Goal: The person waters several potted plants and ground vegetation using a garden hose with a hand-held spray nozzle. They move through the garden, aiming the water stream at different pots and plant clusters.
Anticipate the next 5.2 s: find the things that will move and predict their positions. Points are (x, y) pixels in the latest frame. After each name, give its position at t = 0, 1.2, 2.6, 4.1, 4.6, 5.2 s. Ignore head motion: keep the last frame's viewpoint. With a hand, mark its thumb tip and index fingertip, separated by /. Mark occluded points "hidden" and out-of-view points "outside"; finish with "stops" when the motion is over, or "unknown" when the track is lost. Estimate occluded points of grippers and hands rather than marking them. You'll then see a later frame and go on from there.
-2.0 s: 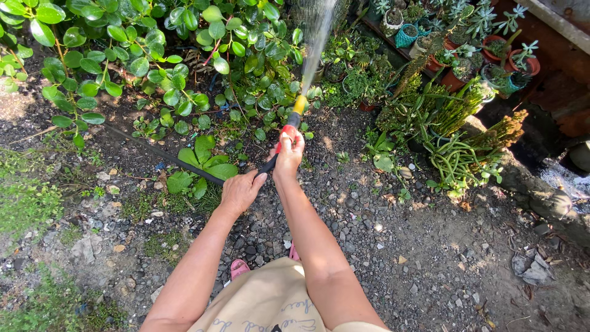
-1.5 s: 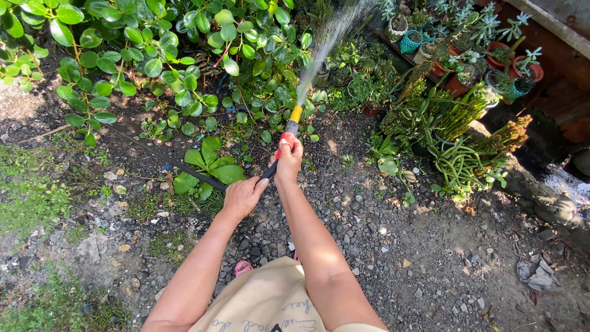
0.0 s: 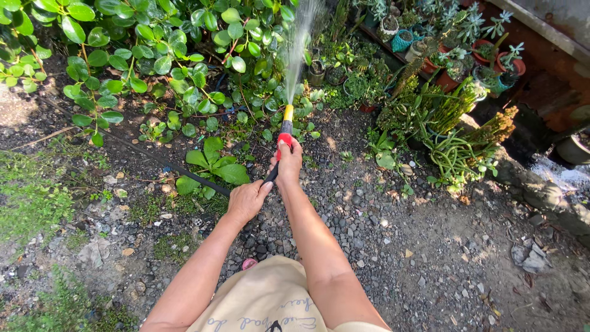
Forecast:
black garden hose with red and yellow spray nozzle: (285, 139) (333, 104) (320, 136) (308, 175) (310, 175) (289, 174)
left hand: (270, 184)/(261, 193) (314, 139)/(300, 146) (292, 170)/(282, 175) (277, 208)/(267, 212) (281, 211)/(270, 215) (257, 213)/(250, 216)
right hand: (283, 141)/(287, 138) (328, 104)/(331, 104) (313, 134)/(319, 133) (301, 176)/(309, 175) (306, 174)/(312, 172) (283, 175)/(295, 172)

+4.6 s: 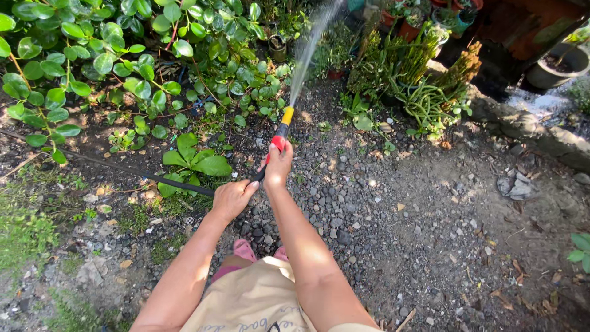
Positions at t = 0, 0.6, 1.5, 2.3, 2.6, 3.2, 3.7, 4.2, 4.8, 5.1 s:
black garden hose with red and yellow spray nozzle: (278, 143) (256, 146) (241, 176) (267, 210) (266, 200) (253, 194) (240, 192) (228, 219) (218, 229) (214, 230)
left hand: (256, 184)/(247, 191) (231, 189)/(227, 196) (213, 213)/(210, 221) (227, 234)/(218, 240) (230, 233)/(222, 238) (221, 238)/(221, 238) (205, 236)/(207, 238) (186, 253)/(187, 254) (174, 260)/(172, 264) (167, 259)/(166, 265)
right hand: (274, 143)/(280, 140) (250, 148)/(263, 144) (237, 173)/(246, 172) (263, 206)/(273, 207) (261, 200)/(274, 199) (247, 193)/(264, 189) (233, 193)/(253, 187) (225, 217)/(234, 216) (216, 226)/(229, 225) (211, 225)/(224, 225)

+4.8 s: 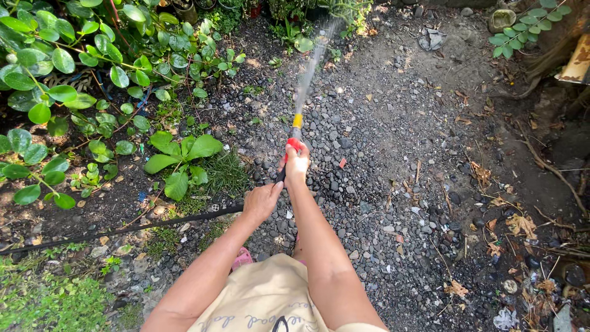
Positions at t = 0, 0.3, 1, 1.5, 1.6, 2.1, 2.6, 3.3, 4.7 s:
black garden hose with red and yellow spray nozzle: (293, 145) (292, 147) (300, 133) (294, 132) (287, 127) (319, 105) (342, 95) (347, 96) (353, 96)
left hand: (280, 184)/(274, 196) (275, 186)/(271, 199) (283, 175)/(278, 188) (275, 173)/(273, 183) (273, 172)/(272, 181) (295, 152)/(290, 160) (315, 138)/(307, 149) (319, 141)/(312, 151) (325, 142)/(317, 151)
right hand: (289, 145)/(295, 143) (285, 147)/(292, 145) (295, 134)/(304, 130) (287, 130)/(294, 127) (283, 129)/(291, 124) (314, 105)/(320, 102) (340, 93)/(344, 93) (346, 95)/(349, 94) (350, 96)/(355, 93)

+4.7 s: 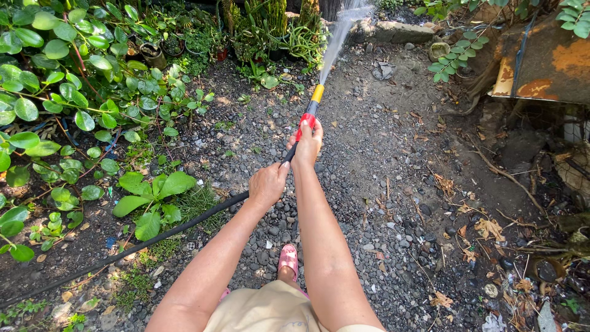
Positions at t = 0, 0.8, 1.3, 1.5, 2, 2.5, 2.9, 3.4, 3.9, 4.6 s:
black garden hose with red and yellow spray nozzle: (308, 121) (302, 139) (271, 155) (280, 161) (283, 160) (308, 146) (308, 145) (294, 145) (259, 145) (253, 140)
left hand: (287, 164)/(282, 174) (284, 174)/(278, 188) (269, 199)/(268, 200) (267, 200)/(264, 208) (274, 198)/(269, 204) (294, 179)/(286, 187) (292, 179)/(285, 186) (282, 180)/(277, 187) (257, 183)/(257, 192) (241, 177)/(243, 185)
right hand: (306, 121)/(311, 119) (302, 136)/(301, 137) (269, 157)/(272, 153) (272, 161)/(276, 158) (280, 161)/(285, 158) (304, 149)/(309, 145) (307, 146)/(314, 142) (293, 145)/(296, 142) (258, 147)/(261, 142) (247, 139)/(254, 136)

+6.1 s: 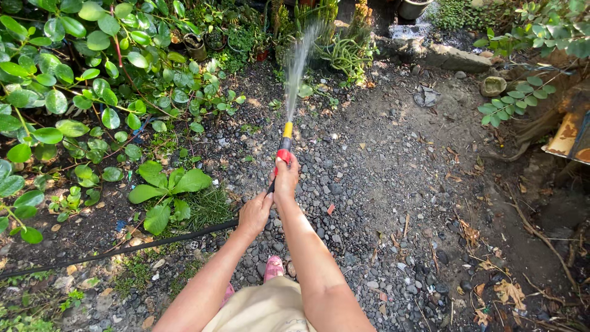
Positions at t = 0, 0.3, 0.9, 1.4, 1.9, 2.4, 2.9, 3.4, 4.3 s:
black garden hose with red and yellow spray nozzle: (283, 156) (290, 154) (266, 147) (271, 152) (265, 141) (265, 144) (276, 153) (310, 154) (303, 174)
left hand: (270, 195)/(268, 197) (272, 190)/(270, 194) (261, 189)/(261, 196) (261, 191)/(261, 199) (257, 183)/(256, 188) (258, 187)/(256, 190) (271, 191)/(267, 195) (288, 188)/(282, 193) (276, 209)/(270, 208)
right hand: (279, 159)/(287, 153) (285, 156)/(293, 151) (262, 151)/(267, 144) (266, 153)/(270, 148) (258, 144)/(266, 136) (257, 148)/(265, 139) (273, 157)/(280, 149) (306, 156)/(314, 152) (297, 174)/(303, 170)

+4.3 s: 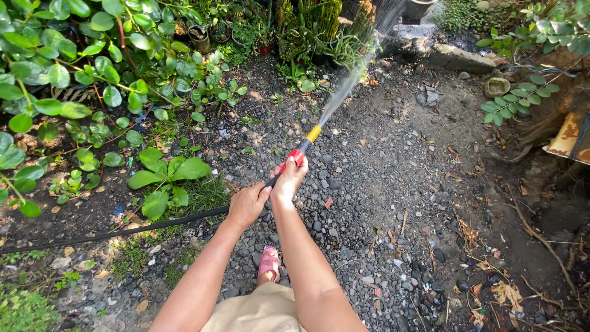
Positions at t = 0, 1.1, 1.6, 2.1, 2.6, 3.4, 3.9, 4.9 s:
black garden hose with red and yellow spray nozzle: (297, 157) (276, 172) (213, 188) (223, 189) (255, 185) (209, 203) (182, 193) (195, 209)
left hand: (269, 189)/(263, 190) (245, 209)/(242, 209) (212, 233)/(213, 237) (213, 229)/(214, 234) (236, 219)/(236, 226) (223, 239)/(225, 244) (204, 235)/(206, 239) (213, 245)/(215, 243)
right hand: (291, 157)/(298, 154) (272, 172)/(278, 169) (210, 192)/(215, 184) (216, 189)/(225, 181) (246, 186)/(258, 179) (210, 208)/(214, 199) (179, 204)/(180, 190) (196, 214)/(197, 206)

